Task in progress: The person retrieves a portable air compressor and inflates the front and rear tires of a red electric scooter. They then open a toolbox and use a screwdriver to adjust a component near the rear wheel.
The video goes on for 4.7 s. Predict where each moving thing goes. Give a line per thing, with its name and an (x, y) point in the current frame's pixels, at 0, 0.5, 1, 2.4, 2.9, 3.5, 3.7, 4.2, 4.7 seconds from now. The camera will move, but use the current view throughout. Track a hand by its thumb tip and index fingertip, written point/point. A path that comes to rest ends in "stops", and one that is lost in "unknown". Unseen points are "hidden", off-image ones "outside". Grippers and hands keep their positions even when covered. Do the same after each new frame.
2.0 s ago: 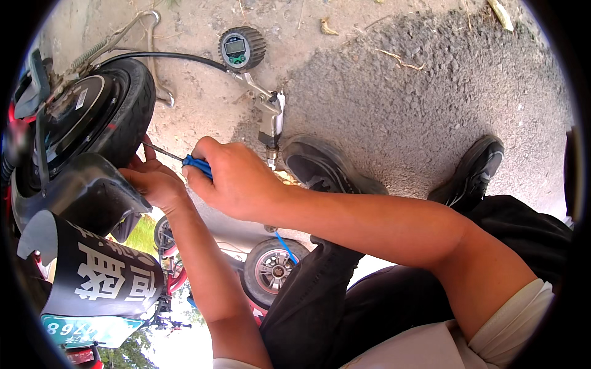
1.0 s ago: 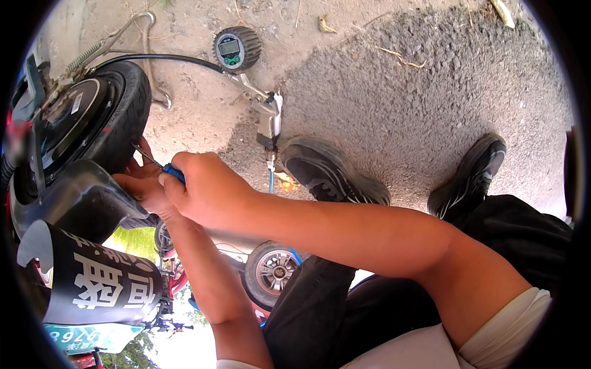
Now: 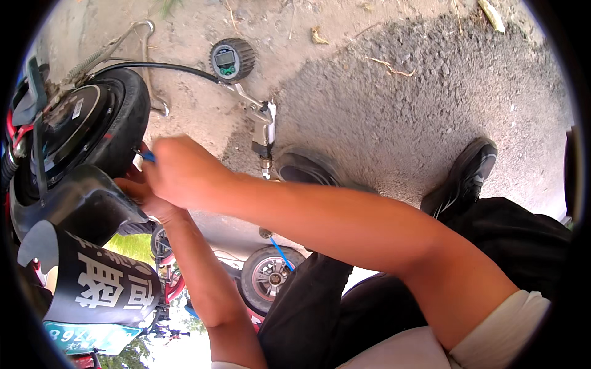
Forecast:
blue-handled screwdriver: (145, 155) (161, 165) (160, 169) (190, 143) (169, 128) (175, 149) (177, 156) (180, 171) (149, 153)
left hand: (110, 180)/(104, 161) (115, 185)/(108, 163) (122, 175)/(116, 160) (111, 178)/(111, 151) (108, 182)/(104, 153) (108, 182)/(104, 154) (108, 181)/(103, 153) (109, 180)/(105, 152) (109, 177)/(109, 152)
right hand: (148, 169)/(164, 166) (160, 172)/(177, 176) (155, 172)/(172, 177) (194, 154)/(194, 139) (177, 135)/(171, 124) (184, 159)/(180, 151) (184, 167)/(181, 160) (183, 175)/(191, 182) (160, 158)/(175, 180)

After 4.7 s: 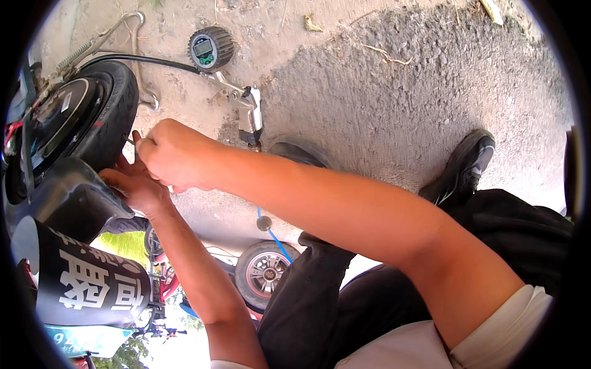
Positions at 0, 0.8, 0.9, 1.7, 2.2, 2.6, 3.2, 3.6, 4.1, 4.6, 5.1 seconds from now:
blue-handled screwdriver: (137, 146) (145, 148) (133, 141) (155, 136) (138, 133) (168, 131) (165, 137) stops
left hand: (96, 172)/(97, 146) (102, 171)/(103, 147) (102, 169)/(103, 147) (100, 176)/(97, 147) (109, 169)/(104, 144) (127, 162)/(122, 144) outside outside outside (358, 136)/(359, 104) (284, 153)/(309, 168)
right hand: (147, 150)/(163, 173) (153, 163)/(162, 146) (144, 154)/(152, 135) (155, 148)/(164, 128) (150, 147)/(159, 127) (180, 147)/(184, 122) (148, 40)/(169, 24) unknown

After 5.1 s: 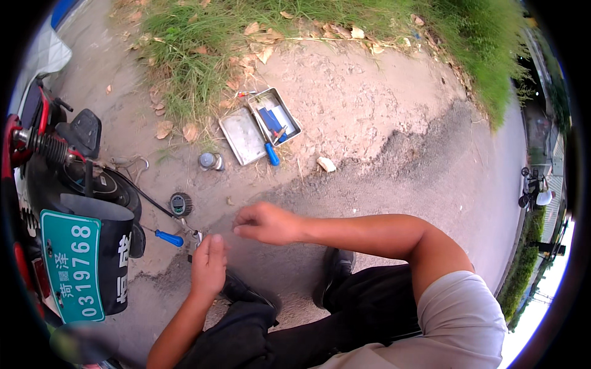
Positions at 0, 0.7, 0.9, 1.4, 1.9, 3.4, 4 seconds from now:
small tire repair strip with blue backing: hidden (225, 250) (224, 248) (222, 237) (220, 238) stops
left hand: (216, 236)/(225, 249) (222, 248)/(222, 243) (221, 248)/(219, 242) (218, 241)/(219, 239) (217, 240)/(219, 240) (213, 239)/(210, 232) (211, 240)/(211, 234)
right hand: (238, 233)/(239, 230) (231, 249)/(220, 242) (229, 249)/(221, 244) (230, 241)/(223, 234) (229, 241)/(222, 235) (222, 236)/(217, 230) (226, 239)/(221, 233)

